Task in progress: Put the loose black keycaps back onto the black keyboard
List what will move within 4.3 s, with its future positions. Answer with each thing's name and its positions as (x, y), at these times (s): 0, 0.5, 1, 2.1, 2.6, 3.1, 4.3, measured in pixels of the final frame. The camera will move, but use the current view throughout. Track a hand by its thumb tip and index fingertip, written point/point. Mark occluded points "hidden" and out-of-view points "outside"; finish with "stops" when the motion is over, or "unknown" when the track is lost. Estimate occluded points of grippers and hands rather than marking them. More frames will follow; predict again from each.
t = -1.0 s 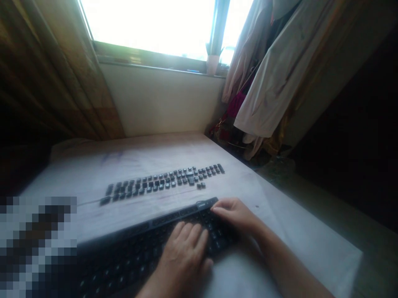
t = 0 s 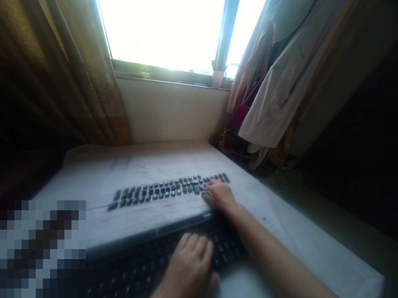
small black keycap: (204, 195) (204, 193) (224, 223) (224, 234) (225, 232) (223, 233) (223, 234)
left hand: (217, 275)/(212, 249) (217, 273)/(212, 248) (213, 271)/(214, 245) (222, 273)/(222, 240) (222, 271)/(222, 239) (222, 270)/(223, 238) (222, 269)/(222, 242)
right hand: (205, 195)/(203, 192) (204, 194)/(202, 193) (227, 229)/(222, 226) (225, 237)/(222, 236) (227, 231)/(223, 233) stops

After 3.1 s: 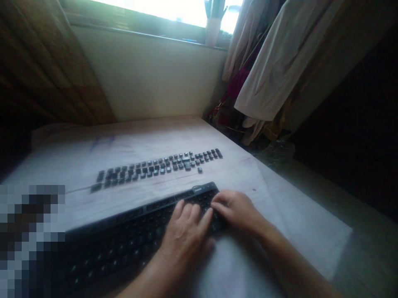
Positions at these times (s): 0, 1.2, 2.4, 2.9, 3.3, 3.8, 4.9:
left hand: (210, 237)/(212, 210) (210, 236)/(210, 214) (208, 234)/(209, 213) (209, 234)/(209, 214) (207, 233)/(208, 213) (204, 233)/(207, 214) (205, 237)/(203, 219)
right hand: (213, 203)/(212, 207) (213, 204)/(211, 206) (213, 204)/(211, 206) (214, 207)/(212, 208) (213, 205)/(213, 208) (222, 203)/(212, 206) (212, 170)/(205, 169)

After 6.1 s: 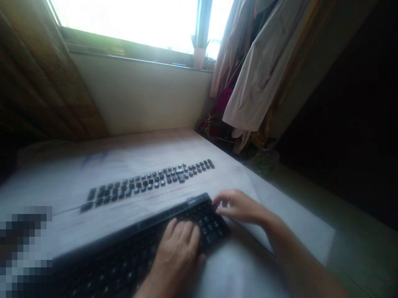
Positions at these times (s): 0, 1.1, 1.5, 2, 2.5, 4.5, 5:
small black keycap: (215, 207) (212, 216) (212, 217) (212, 217) (212, 216) hidden hidden
left hand: (197, 249)/(200, 230) (218, 255)/(213, 220) (217, 254)/(212, 220) (216, 253)/(212, 222) (217, 251)/(212, 221) (181, 271)/(180, 242) (154, 297)/(153, 263)
right hand: (218, 211)/(213, 208) (217, 219)/(209, 216) (216, 219)/(209, 217) (216, 220)/(209, 218) (215, 213)/(212, 216) unknown

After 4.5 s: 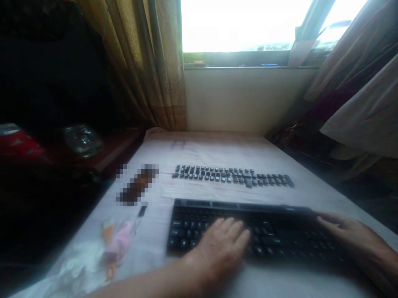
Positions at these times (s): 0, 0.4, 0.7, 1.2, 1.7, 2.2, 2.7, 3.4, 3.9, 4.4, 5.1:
wide black keycap: (175, 175) (175, 175) (175, 175) (174, 176) (177, 177) (185, 212) (184, 216) (182, 216) (182, 216) (182, 215) (181, 219)
left hand: (247, 260)/(249, 236) (221, 262)/(221, 236) (184, 198)/(184, 197) (174, 179)/(173, 172) (175, 182)/(174, 179) (177, 216)/(182, 212) (178, 219)/(182, 217) (177, 219)/(182, 218) (177, 220)/(180, 219) (177, 220)/(180, 219) (174, 211)/(175, 216)

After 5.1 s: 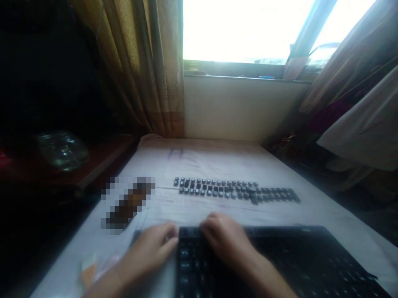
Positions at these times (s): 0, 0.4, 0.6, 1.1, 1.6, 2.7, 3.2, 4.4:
small black keycap: (181, 190) (181, 190) (180, 190) (182, 191) (196, 228) (196, 252) stops
left hand: (175, 238)/(176, 244) (180, 194)/(180, 190) (183, 193)/(181, 186) (183, 193)/(181, 189) (192, 231)/(195, 230) (182, 265)/(196, 259) (184, 267)/(196, 259) (184, 268)/(195, 261)
right hand: (206, 228)/(200, 235) (210, 227)/(207, 233) (213, 225)/(211, 234) (213, 225)/(211, 233) (200, 234)/(197, 231) (201, 257)/(195, 256) (200, 257)/(194, 253) (200, 250)/(197, 255)

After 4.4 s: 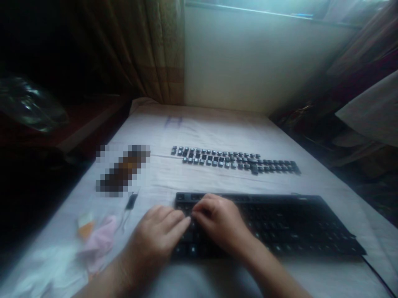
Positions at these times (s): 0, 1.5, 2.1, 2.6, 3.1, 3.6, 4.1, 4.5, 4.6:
small black keycap: (185, 161) (185, 161) (184, 160) (198, 189) (201, 214) stops
left hand: (179, 228)/(190, 222) (167, 214)/(181, 203) (166, 213)/(180, 201) (166, 213)/(181, 201) (183, 231)/(196, 223) (197, 240)/(202, 219) stops
right hand: (196, 213)/(192, 216) (201, 171)/(198, 173) (187, 161)/(185, 163) (201, 193)/(198, 190) (207, 219)/(202, 214) (207, 217)/(200, 214) (207, 216)/(201, 214) (206, 211)/(200, 215) (205, 210)/(200, 214)

